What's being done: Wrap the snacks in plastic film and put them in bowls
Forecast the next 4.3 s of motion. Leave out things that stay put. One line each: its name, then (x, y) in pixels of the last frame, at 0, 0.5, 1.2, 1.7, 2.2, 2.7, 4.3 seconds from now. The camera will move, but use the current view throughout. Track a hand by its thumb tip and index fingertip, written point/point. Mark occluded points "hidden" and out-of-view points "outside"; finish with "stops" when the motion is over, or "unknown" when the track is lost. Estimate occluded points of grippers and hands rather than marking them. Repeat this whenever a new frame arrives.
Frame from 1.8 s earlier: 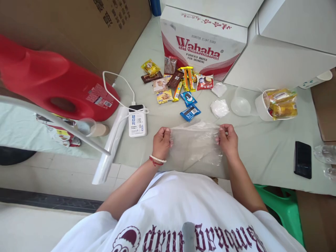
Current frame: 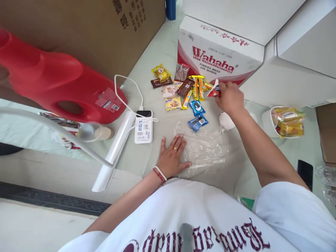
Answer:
clear plastic film sheet: (204, 148) (204, 148) (201, 145) (200, 147) (196, 150) (205, 151) hidden
red and white snack packet: (214, 90) (196, 150) (199, 150) (201, 150) (197, 153) (197, 155) hidden
left hand: (190, 163)/(187, 141) (183, 168)/(184, 148) (179, 137)/(175, 131) (190, 149)/(200, 147) (167, 136)/(170, 131) (189, 155)/(194, 152) (198, 162)/(192, 158)
right hand: (215, 95)/(217, 87) (201, 160)/(197, 146) (221, 138)/(217, 136) (203, 131)/(201, 131) (201, 159)/(195, 159) (200, 159)/(193, 158) unknown

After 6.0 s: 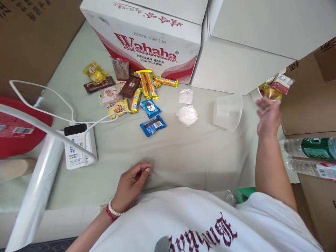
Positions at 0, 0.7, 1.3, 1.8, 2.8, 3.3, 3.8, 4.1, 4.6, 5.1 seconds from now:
round wad of plastic film: (187, 115) (187, 116) (172, 137) (152, 138) (107, 134) stops
clear plastic film sheet: hidden hidden hidden hidden (160, 161) (157, 163) (155, 162) (160, 159) (155, 164) (160, 153)
clear plastic film sheet: hidden hidden hidden (191, 118) (177, 121) stops
left hand: (150, 169)/(152, 168) (130, 182)/(135, 178) (171, 140)/(168, 141) (147, 145)/(148, 147) (159, 160)/(160, 161) (143, 156)/(147, 160) (142, 164)/(143, 167) (130, 164)/(133, 165) (121, 155)/(122, 159) (124, 157)/(127, 160)
right hand: (268, 102)/(259, 97) (194, 119)/(193, 116) (173, 137)/(180, 138) (190, 121)/(196, 121) (162, 154)/(169, 155) (153, 167)/(161, 164) (162, 162)/(166, 162) (180, 158)/(183, 160) (187, 150)/(185, 147) (146, 174)/(148, 166)

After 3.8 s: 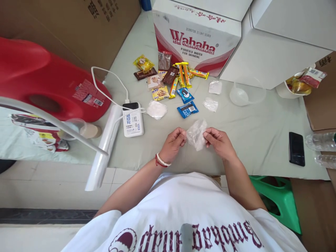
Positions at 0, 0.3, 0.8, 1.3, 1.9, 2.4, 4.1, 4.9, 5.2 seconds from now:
clear plastic film sheet: (196, 134) (198, 134) (192, 140) (199, 127) (199, 128) (198, 128) (189, 139) (199, 142) (194, 138)
left hand: (188, 132)/(185, 139) (179, 132)/(176, 136) (171, 125)/(167, 131) (173, 126)/(170, 132) (179, 136)/(177, 138) (180, 140)/(177, 143) (160, 133)/(161, 137) (182, 130)/(183, 133) (164, 124)/(161, 123)
right hand: (203, 133)/(203, 137) (215, 135)/(214, 139) (218, 132)/(215, 130) (186, 145)/(186, 140) (191, 144)/(187, 145) (181, 134)/(181, 136) (219, 130)/(218, 134) (206, 124)/(206, 127) (223, 123)/(221, 126)

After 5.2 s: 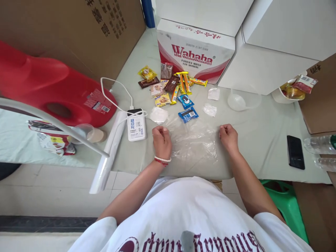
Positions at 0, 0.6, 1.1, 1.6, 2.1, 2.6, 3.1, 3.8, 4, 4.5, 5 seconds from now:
pair of blue snack packets: (187, 109) (187, 108) (185, 101) (201, 159) (226, 149) (195, 130) (189, 138) (192, 139) (192, 139) (197, 136) (197, 136)
clear plastic film sheet: (194, 142) (195, 143) (192, 140) (191, 138) (200, 138) (193, 144) (193, 144) (193, 144) (193, 144) (193, 136) (192, 129)
left hand: (165, 129)/(163, 128) (172, 139)/(170, 132) (170, 134)/(169, 134) (172, 125)/(172, 128) (184, 137)/(188, 136) (180, 159)/(179, 135) (179, 161)/(176, 134) (177, 160)/(173, 135) (174, 156)/(177, 141) (170, 153)/(174, 156) (171, 129)/(171, 133)
right hand: (222, 127)/(221, 130) (192, 120)/(188, 113) (187, 106)/(188, 98) (205, 165)/(197, 153) (228, 155)/(219, 137) (197, 136)/(193, 128) (195, 143)/(186, 133) (193, 143)/(189, 133) (193, 147)/(189, 131) (216, 154)/(213, 155) (208, 120)/(206, 119)

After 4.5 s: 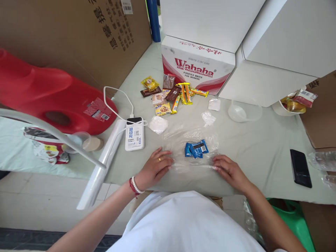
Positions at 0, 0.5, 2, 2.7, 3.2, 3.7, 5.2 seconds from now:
pair of blue snack packets: (196, 149) (196, 149) (198, 141) (194, 144) (235, 126) (235, 113) (235, 113)
clear plastic film sheet: (193, 148) (191, 140) (204, 140) (196, 145) (235, 126) (235, 113) hidden
clear plastic film sheet: (208, 118) (208, 118) (208, 118) (208, 118) (208, 118) (208, 118) (199, 138)
left hand: (168, 165)/(171, 168) (171, 139)/(170, 142) (197, 149)/(197, 139) (192, 143)/(189, 140) (195, 158)/(192, 151) (157, 173)/(154, 168) (192, 135)/(190, 136)
right hand: (216, 167)/(213, 169) (209, 130)/(206, 129) (208, 140)/(206, 140) (201, 146)/(196, 140) (238, 129)/(244, 122) (235, 107)/(238, 109) (205, 139)/(206, 139)

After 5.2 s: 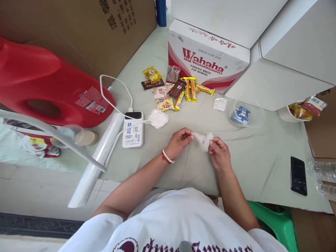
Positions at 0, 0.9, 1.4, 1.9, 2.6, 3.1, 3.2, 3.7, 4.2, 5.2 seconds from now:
clear plastic film sheet: (203, 141) (202, 141) (198, 137) (200, 148) (190, 152) (192, 156) (192, 156) (201, 153) (197, 152) (198, 147)
left hand: (196, 137)/(192, 137) (189, 132)/(191, 132) (198, 139)/(194, 140) (189, 152)/(186, 148) (186, 159)/(182, 149) (182, 149)/(174, 151) (185, 149)/(176, 160) (189, 151)/(182, 155) (186, 143)/(183, 147) (179, 143)/(176, 145)
right hand: (209, 141)/(209, 142) (226, 146)/(225, 142) (199, 139)/(202, 136) (220, 157)/(220, 158) (195, 152)/(197, 145) (194, 148)/(196, 144) (194, 148)/(195, 148) (216, 151)/(218, 151) (214, 151)/(217, 151) (220, 157)/(220, 158)

